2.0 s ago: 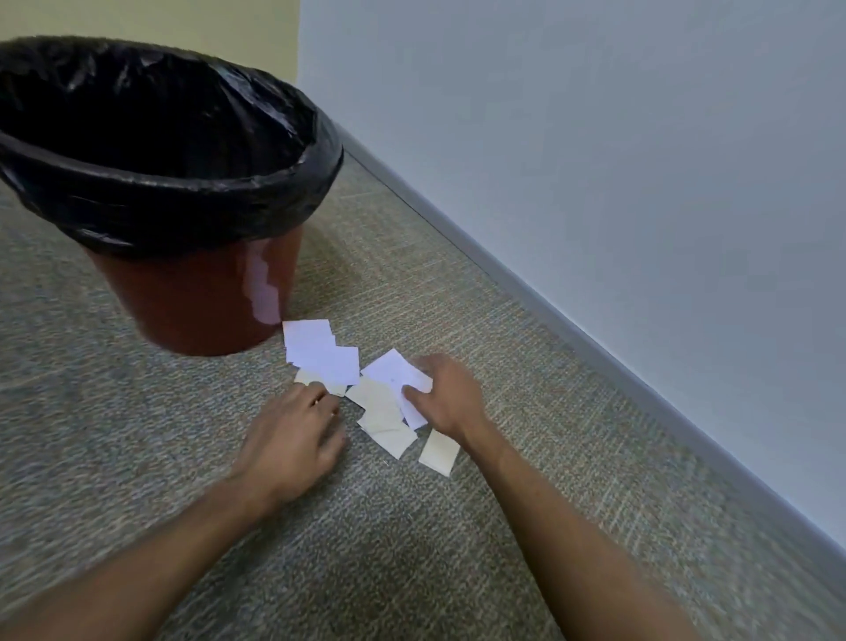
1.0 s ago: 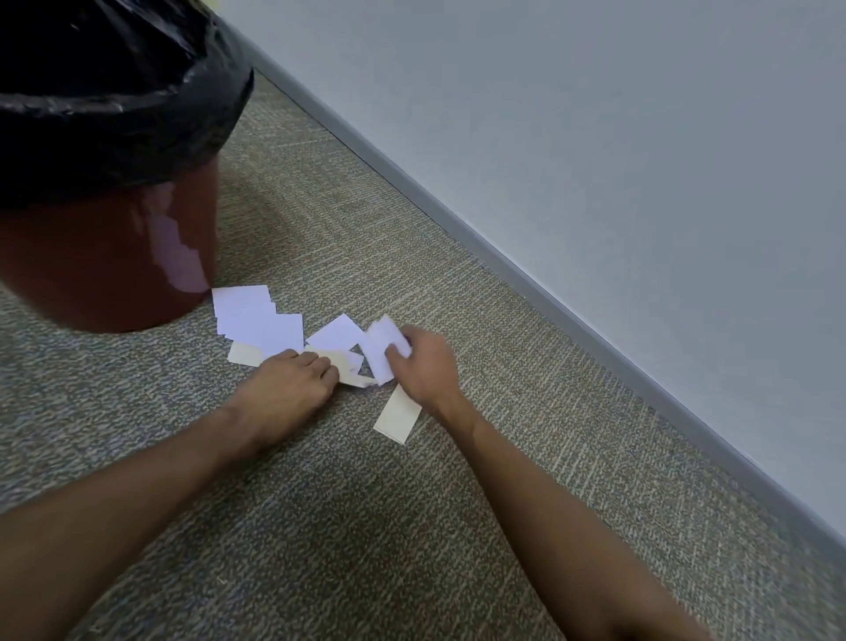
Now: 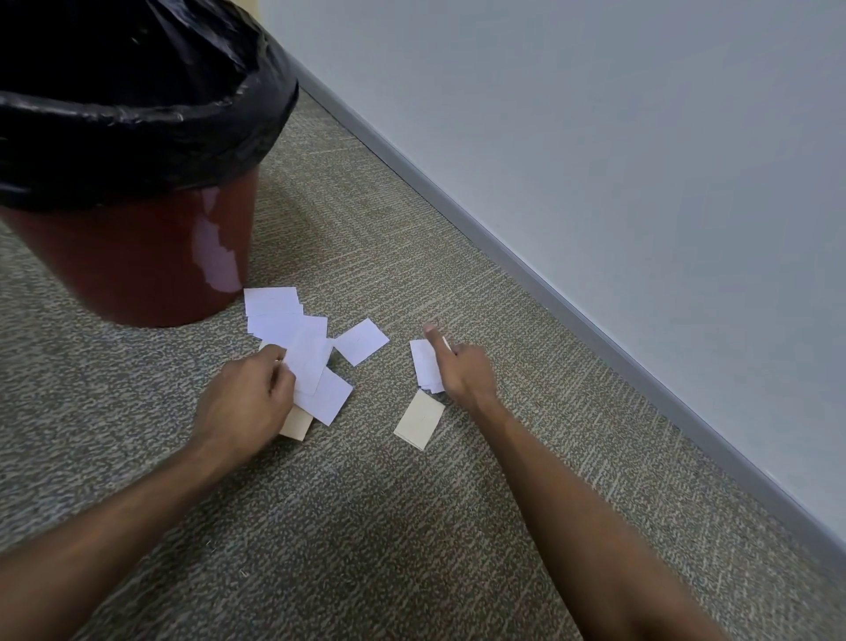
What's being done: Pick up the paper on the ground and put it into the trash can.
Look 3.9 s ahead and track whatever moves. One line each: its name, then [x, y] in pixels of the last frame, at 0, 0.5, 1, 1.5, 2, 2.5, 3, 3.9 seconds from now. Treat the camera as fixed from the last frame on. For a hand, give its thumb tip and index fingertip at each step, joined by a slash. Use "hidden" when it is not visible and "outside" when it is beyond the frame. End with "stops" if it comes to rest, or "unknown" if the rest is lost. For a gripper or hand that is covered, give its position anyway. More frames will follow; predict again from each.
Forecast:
bunch of white and beige paper slips: [309, 379] [308, 392] [307, 392] [307, 393] [309, 342] outside hidden hidden
small stack of white paper slips: [427, 363] [428, 361] [426, 361] [428, 362] [427, 320] [298, 36] hidden hidden
left hand: [282, 361]/[282, 375] [287, 372]/[284, 354] [286, 373]/[283, 353] [286, 374]/[284, 352] [288, 324]/[285, 306] outside outside [439, 432]/[406, 404]
right hand: [427, 325]/[442, 375] [417, 369]/[437, 359] [415, 374]/[434, 366] [416, 373]/[446, 352] [416, 328]/[425, 330] [299, 32]/[293, 37] [247, 53]/[263, 65] [429, 374]/[453, 381]

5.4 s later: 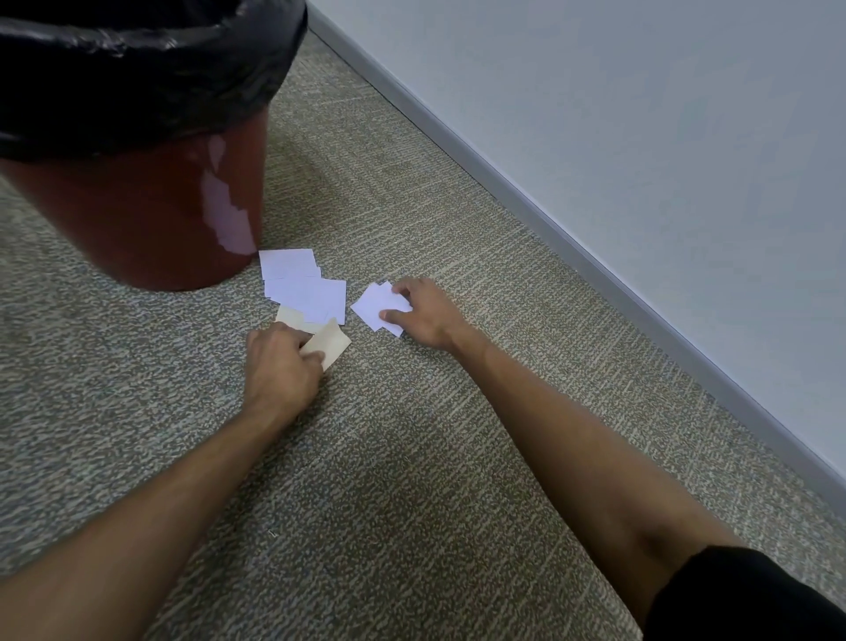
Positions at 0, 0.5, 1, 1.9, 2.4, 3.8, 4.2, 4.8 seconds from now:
beige paper slip: [326, 345] [320, 346] [319, 310] hidden hidden hidden hidden hidden
white paper slip: [390, 312] [386, 315] [393, 278] hidden hidden hidden hidden hidden
white paper slip: [374, 305] [378, 302] [377, 260] hidden hidden hidden hidden hidden
white paper sheets: [288, 270] [288, 270] [288, 270] [288, 270] [288, 270] [313, 295] [315, 297] [316, 246]
small stack of white slips with a beige slip: [317, 301] [317, 301] [317, 301] [317, 301] [317, 301] [333, 321] [347, 315] [395, 216]
left hand: [317, 351]/[310, 343] [310, 353]/[305, 338] [312, 315]/[306, 301] outside [253, 298]/[257, 282] [297, 292]/[310, 270] [312, 301]/[309, 295] [312, 242]/[304, 244]
right hand: [381, 313]/[395, 301] [379, 323]/[383, 296] [374, 279]/[385, 254] outside [319, 270]/[322, 253] [348, 327]/[348, 318] [373, 323]/[358, 305] [413, 236]/[404, 230]

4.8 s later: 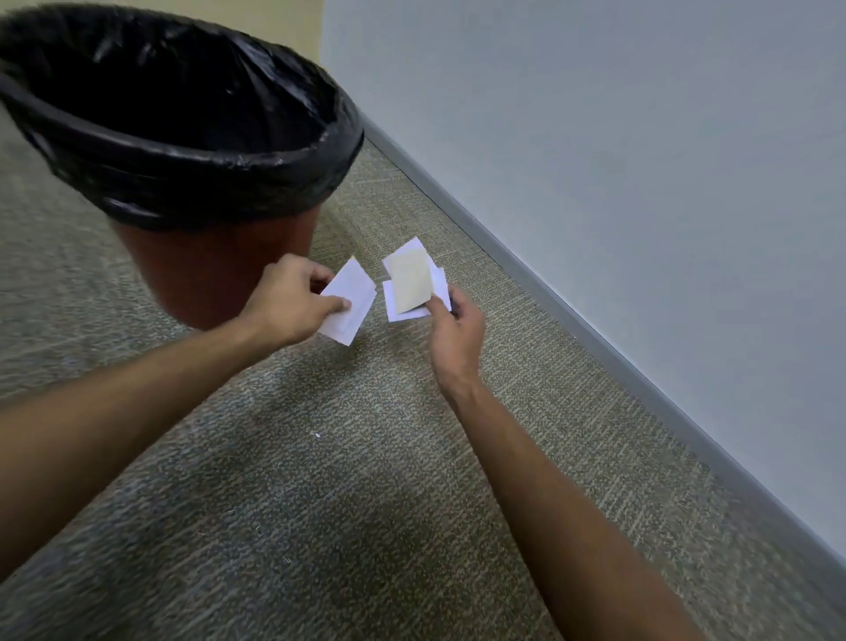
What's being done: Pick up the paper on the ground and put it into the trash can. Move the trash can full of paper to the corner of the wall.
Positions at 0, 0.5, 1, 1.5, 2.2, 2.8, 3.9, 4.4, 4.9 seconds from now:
red trash can with black liner: [192, 172] [192, 172] [192, 172] [216, 179] [174, 4] outside hidden outside outside
white paper sheets: [348, 300] [183, 5] hidden hidden hidden hidden hidden hidden hidden
small stack of white slips with a beige slip: [415, 280] outside hidden hidden hidden hidden hidden hidden hidden
left hand: [346, 297]/[339, 298] outside outside outside outside unknown
right hand: [429, 297]/[422, 292] [331, 61]/[320, 60] [286, 16]/[290, 36] [337, 103]/[348, 133] outside unknown

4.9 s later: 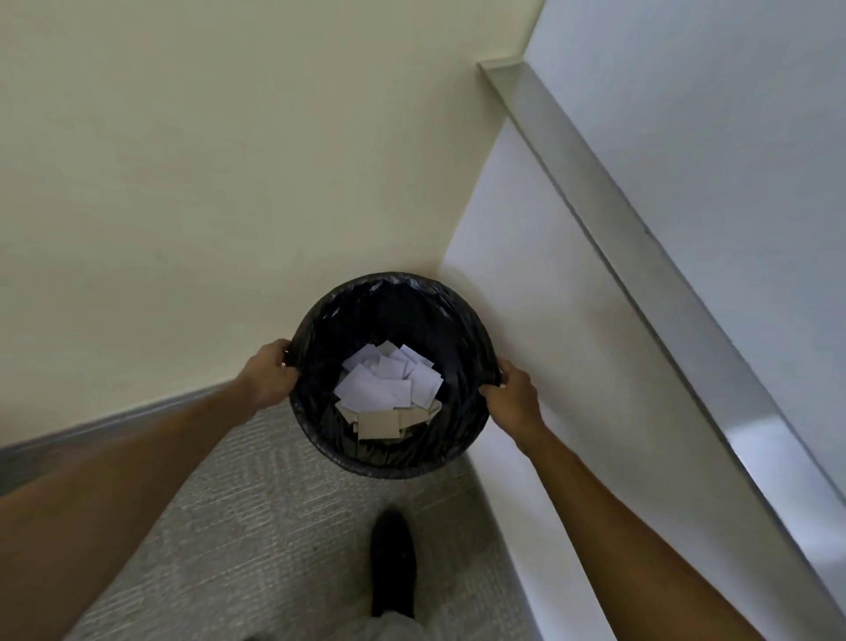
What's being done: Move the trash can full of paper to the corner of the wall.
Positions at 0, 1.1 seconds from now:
left hand: [299, 374]/[301, 360] [334, 363]/[324, 343]
right hand: [485, 388]/[479, 378] [442, 365]/[444, 363]

